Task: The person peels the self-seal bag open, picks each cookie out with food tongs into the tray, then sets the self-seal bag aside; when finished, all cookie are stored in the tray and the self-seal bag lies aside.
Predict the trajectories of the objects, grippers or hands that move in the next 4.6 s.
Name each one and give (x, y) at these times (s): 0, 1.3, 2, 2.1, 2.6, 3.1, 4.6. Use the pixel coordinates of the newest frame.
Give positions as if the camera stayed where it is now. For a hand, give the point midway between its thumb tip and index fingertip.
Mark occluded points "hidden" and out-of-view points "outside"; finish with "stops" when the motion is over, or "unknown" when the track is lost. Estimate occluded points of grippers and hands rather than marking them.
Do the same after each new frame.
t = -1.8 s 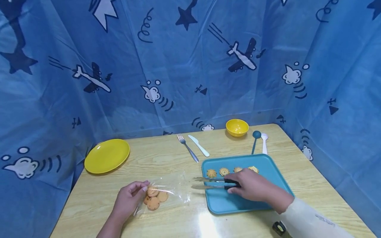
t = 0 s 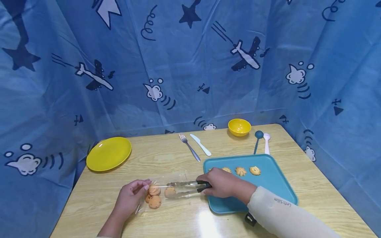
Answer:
metal tongs with black grips: (190, 188) (278, 175) (293, 178) (293, 178) (276, 176) (213, 182) (180, 186)
round golden ridged cookie: (170, 192) (253, 167) (269, 169) stops
right hand: (198, 184) (281, 176) (295, 181) (295, 181) (276, 177) (220, 181) (189, 183)

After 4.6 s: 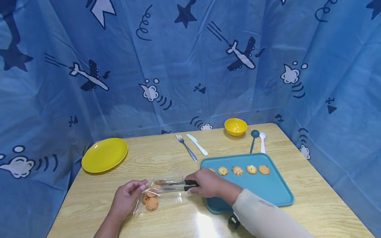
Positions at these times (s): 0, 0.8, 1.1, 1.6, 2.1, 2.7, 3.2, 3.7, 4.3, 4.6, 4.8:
metal tongs with black grips: (177, 186) (192, 186) (204, 185) (234, 185) (242, 192) (240, 194) (229, 188) (191, 186) (175, 187) stops
swirl cookie: (156, 187) (171, 188) (180, 186) (208, 182) (216, 190) (215, 191) stops
right hand: (186, 183) (200, 183) (212, 182) (240, 185) (248, 192) (246, 193) (234, 187) (200, 182) (182, 185) stops

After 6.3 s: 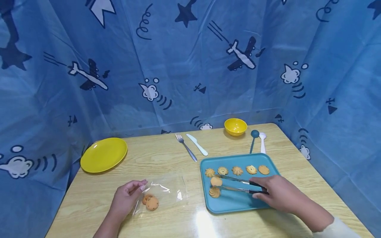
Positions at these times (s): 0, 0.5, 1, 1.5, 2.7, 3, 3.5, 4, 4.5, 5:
metal tongs with black grips: (242, 186) (254, 192) (250, 189) (204, 185) (174, 191) (172, 191) (181, 187) (185, 185) (191, 181) (236, 179)
plain round cookie: (216, 181) (227, 188) stops
chocolate chip cookie: (152, 204) (152, 204) (152, 204) (152, 204) (151, 204) (149, 201) (160, 193) (166, 190) (172, 186) (212, 179)
right hand: (247, 185) (258, 191) (254, 188) (212, 181) (183, 184) (181, 183) (191, 180) (194, 179) (200, 177) (241, 178)

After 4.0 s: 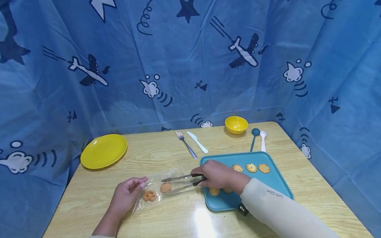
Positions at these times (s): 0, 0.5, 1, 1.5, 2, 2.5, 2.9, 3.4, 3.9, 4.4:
metal tongs with black grips: (185, 182) (191, 179) (236, 178) (266, 185) (266, 186) (267, 187) (244, 180) (196, 179) (176, 187) (170, 191)
chocolate chip cookie: (166, 188) (172, 184) (212, 177) (240, 182) (241, 183) stops
right hand: (194, 177) (200, 175) (241, 176) (268, 184) (270, 186) (269, 186) (248, 180) (204, 177) (185, 181) (179, 184)

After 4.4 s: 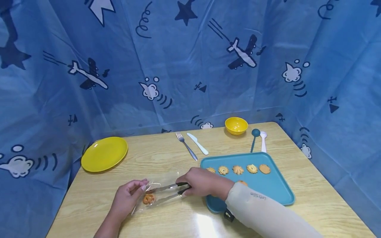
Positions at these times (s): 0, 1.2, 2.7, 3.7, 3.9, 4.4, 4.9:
metal tongs with black grips: (170, 192) (187, 184) (266, 179) (284, 189) (285, 189) (294, 166) (293, 160)
pretzel-shaped cookie: (149, 199) (167, 190) (240, 175) (257, 182) stops
right hand: (180, 186) (197, 181) (271, 180) (287, 191) (287, 191) (293, 170) (294, 166)

